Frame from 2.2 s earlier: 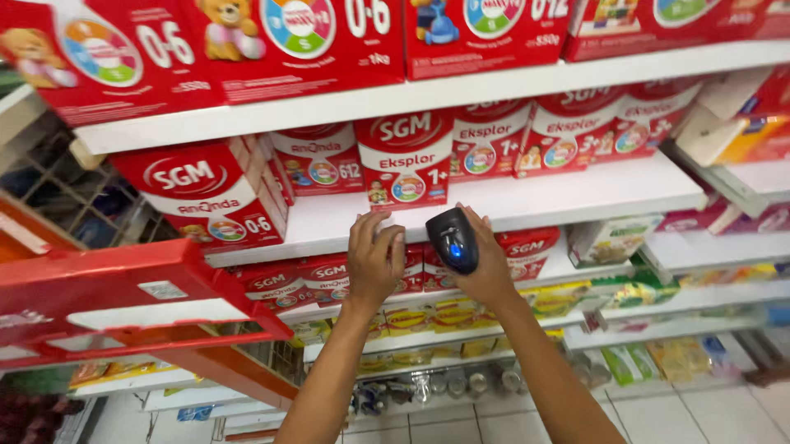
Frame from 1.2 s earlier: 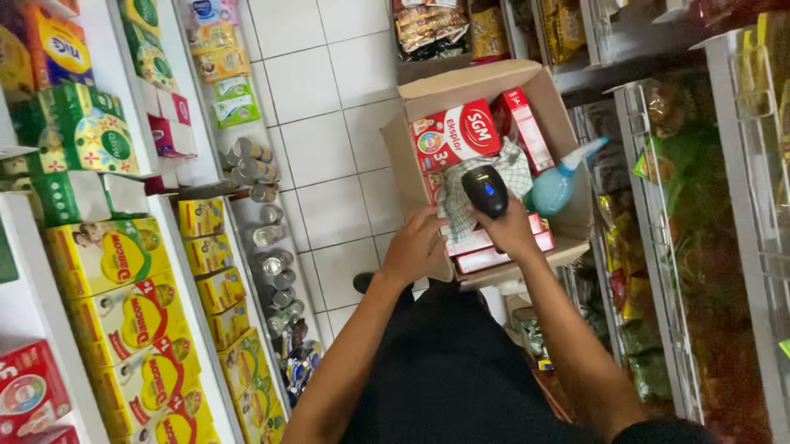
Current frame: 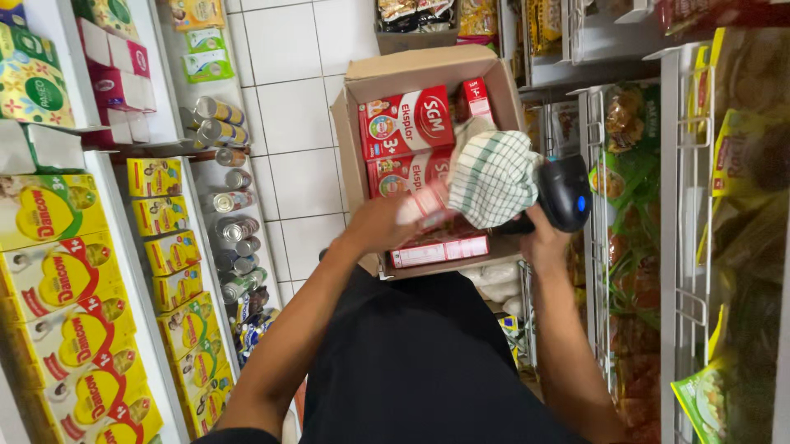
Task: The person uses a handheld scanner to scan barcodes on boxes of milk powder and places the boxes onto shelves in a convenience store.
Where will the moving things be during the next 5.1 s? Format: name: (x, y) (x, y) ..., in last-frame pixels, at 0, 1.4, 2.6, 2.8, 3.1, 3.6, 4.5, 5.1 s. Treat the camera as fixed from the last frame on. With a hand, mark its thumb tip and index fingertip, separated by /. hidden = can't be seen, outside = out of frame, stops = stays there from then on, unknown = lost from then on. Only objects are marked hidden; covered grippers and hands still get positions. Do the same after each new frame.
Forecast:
black handheld barcode scanner: (563, 194) (449, 227) (476, 170) (490, 162) (488, 186) (445, 224) (395, 410) outside
green and white checked cloth: (491, 176) (422, 203) (512, 187) (526, 184) stops
red SGM Ananda 6-12 milk box: (423, 203) (375, 163) (403, 216) (417, 212) (396, 213) (360, 286) outside outside
left hand: (414, 223)/(407, 199) (364, 193)/(389, 187) (369, 215)/(406, 212) (377, 240)/(396, 220) (380, 247)/(382, 219) (381, 318)/(361, 291) outside outside
right hand: (529, 207)/(542, 185) (423, 243)/(439, 211) (434, 198)/(448, 178) (450, 185)/(464, 177) (455, 218)/(458, 195) (434, 259)/(423, 239) (414, 440)/(408, 409) outside

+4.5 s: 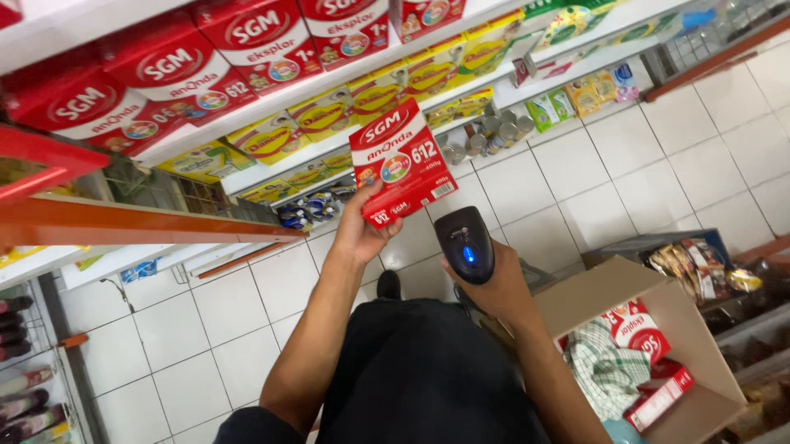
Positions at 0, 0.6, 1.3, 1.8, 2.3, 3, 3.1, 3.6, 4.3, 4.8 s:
black handheld barcode scanner: (465, 244) (444, 183) (332, 61) (216, 38) (180, 50) (171, 44) (169, 53) (161, 49) (180, 54) (163, 52)
red SGM Ananda 6-12 milk box: (401, 160) (381, 165) (246, 39) outside outside outside outside outside outside outside
left hand: (377, 183)/(388, 179) (334, 222)/(315, 168) (169, 122)/(112, 108) (61, 66)/outside (32, 64)/outside (79, 43)/outside (75, 48)/outside (102, 49)/outside (141, 41)/(76, 8) (189, 64)/outside
right hand: (446, 267)/(463, 258) (402, 218)/(415, 177) (277, 97)/(295, 59) (194, 85)/(198, 35) (163, 99)/outside (164, 87)/(128, 4) (167, 90)/outside (190, 92)/outside (223, 89)/outside (193, 111)/(97, 0)

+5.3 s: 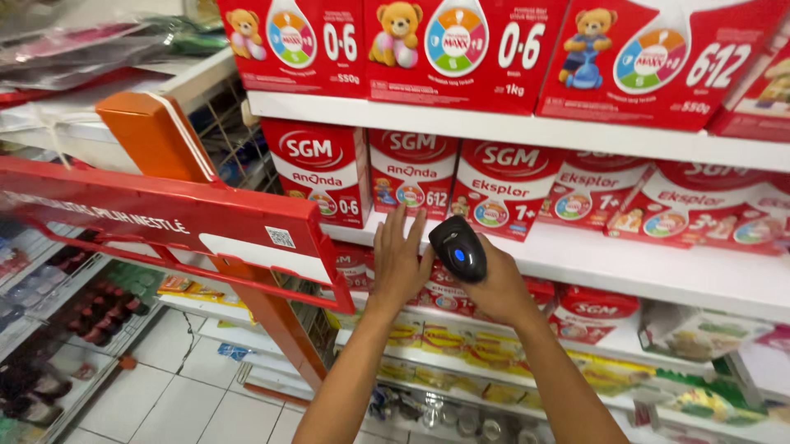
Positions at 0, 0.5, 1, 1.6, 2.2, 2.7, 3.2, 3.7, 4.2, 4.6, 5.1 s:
black handheld barcode scanner: (458, 249) (599, 424) outside outside outside outside outside outside outside outside outside
left hand: (432, 247)/(421, 211) (548, 387)/(554, 383) outside outside outside outside outside outside outside outside outside
right hand: (449, 272)/(459, 234) (573, 423)/(598, 409) outside outside outside outside outside outside outside outside outside

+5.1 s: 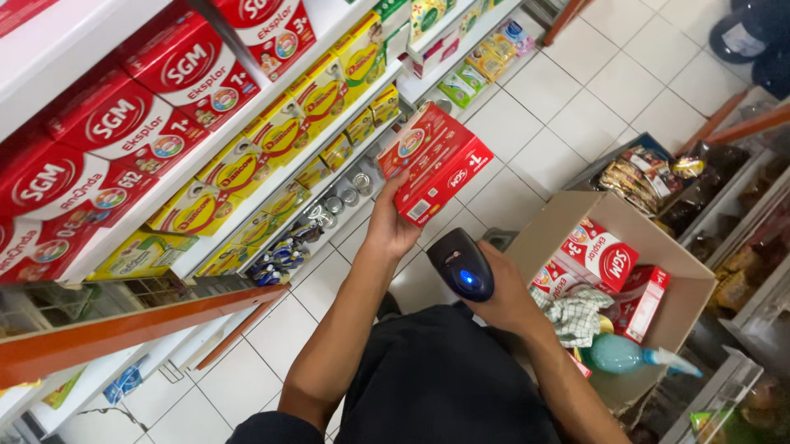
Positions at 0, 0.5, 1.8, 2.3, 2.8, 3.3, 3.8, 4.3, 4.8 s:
black handheld barcode scanner: (462, 265) (427, 283) (416, 131) (420, 58) (396, 15) outside outside outside outside
red SGM Eksplor 1+ milk box: (433, 163) (399, 181) (352, 150) (343, 78) (310, 57) outside outside outside outside
left hand: (404, 174)/(419, 165) (371, 197)/(385, 188) (312, 192)/(305, 164) (315, 106)/(301, 85) (284, 79)/(269, 58) (182, 8)/outside outside outside outside
right hand: (458, 289)/(465, 260) (420, 306)/(426, 278) (406, 157)/(385, 141) (403, 106)/(399, 59) (374, 61)/(372, 21) outside outside outside outside

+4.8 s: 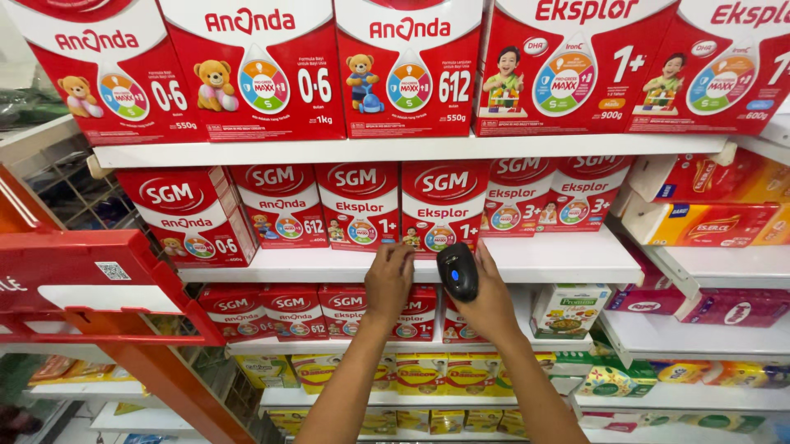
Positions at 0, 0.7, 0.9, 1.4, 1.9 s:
black handheld barcode scanner: (457, 271) (451, 266) (457, 268) (576, 428) outside
left hand: (413, 255)/(410, 247) (426, 266)/(414, 241) (430, 270)/(423, 249) (524, 394)/(531, 391) outside
right hand: (448, 287)/(458, 251) (442, 285)/(463, 242) (446, 289)/(463, 248) (543, 421)/(553, 409) outside

